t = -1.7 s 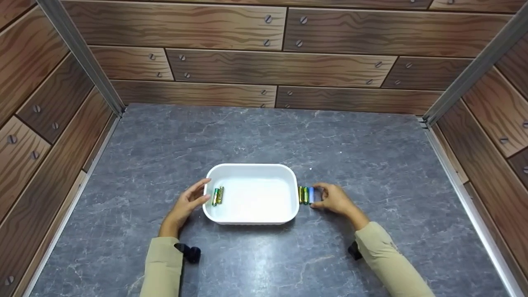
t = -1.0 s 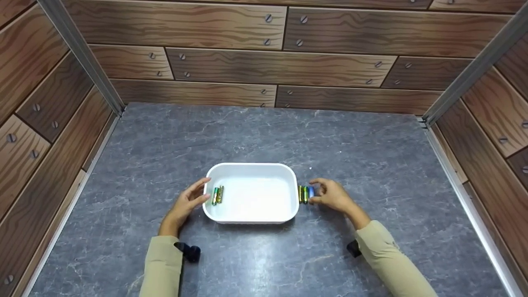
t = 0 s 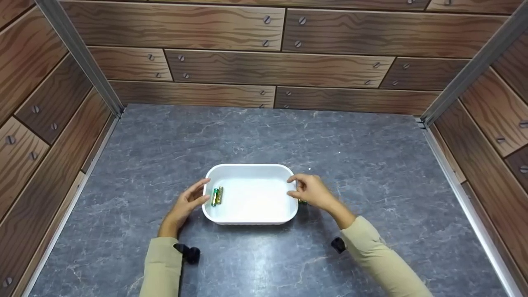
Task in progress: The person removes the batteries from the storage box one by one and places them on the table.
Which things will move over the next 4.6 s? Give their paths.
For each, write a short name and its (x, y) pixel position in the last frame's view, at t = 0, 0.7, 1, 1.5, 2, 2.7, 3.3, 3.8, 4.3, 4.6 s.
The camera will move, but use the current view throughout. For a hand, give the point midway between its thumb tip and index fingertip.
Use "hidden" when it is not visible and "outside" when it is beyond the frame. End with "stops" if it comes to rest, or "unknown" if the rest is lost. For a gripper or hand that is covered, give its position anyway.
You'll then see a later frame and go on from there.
right hand: (294, 191) (272, 198) (262, 203) (249, 206) (234, 202) (227, 198) (229, 200) (229, 199) (233, 197) (237, 197)

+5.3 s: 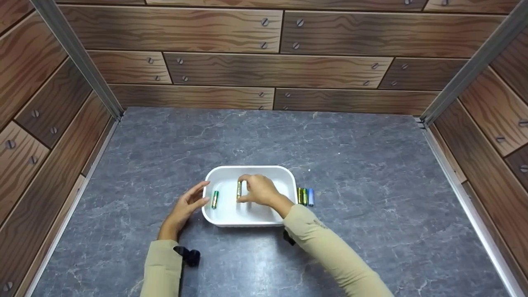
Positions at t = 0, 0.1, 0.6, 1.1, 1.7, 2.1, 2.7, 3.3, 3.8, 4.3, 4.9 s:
gold battery: (239, 190) (242, 190) (249, 189) (260, 191) (274, 190) (281, 189) (293, 189) (301, 193) (306, 198) (314, 197) (316, 196)
right hand: (246, 194) (249, 194) (256, 194) (266, 195) (279, 194) (286, 193) (297, 194) (305, 198) (311, 201) (319, 202) (322, 201)

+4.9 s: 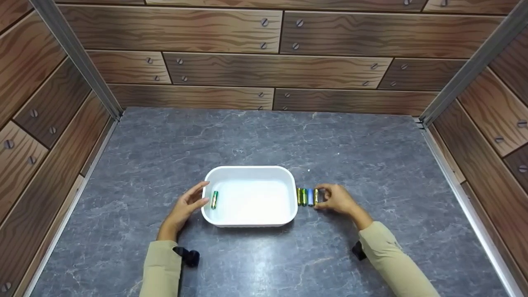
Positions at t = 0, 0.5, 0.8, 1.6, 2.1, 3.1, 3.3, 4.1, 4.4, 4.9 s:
right hand: (321, 201) (320, 199) (319, 196) (297, 194) (278, 200) (246, 210) (241, 211) (227, 203) stops

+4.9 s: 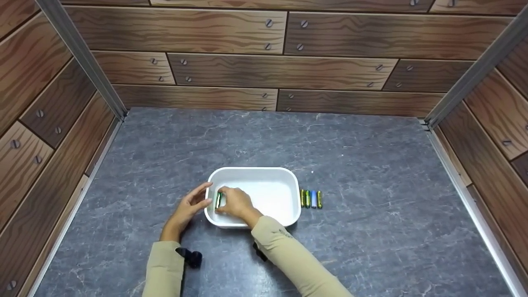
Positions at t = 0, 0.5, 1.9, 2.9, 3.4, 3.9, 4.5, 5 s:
green battery: (219, 200) (219, 200) (239, 193) (261, 192) (273, 191) (289, 189) (307, 193) (318, 197)
right hand: (227, 205) (229, 203) (246, 197) (267, 196) (278, 196) (294, 192) (311, 196) (322, 201)

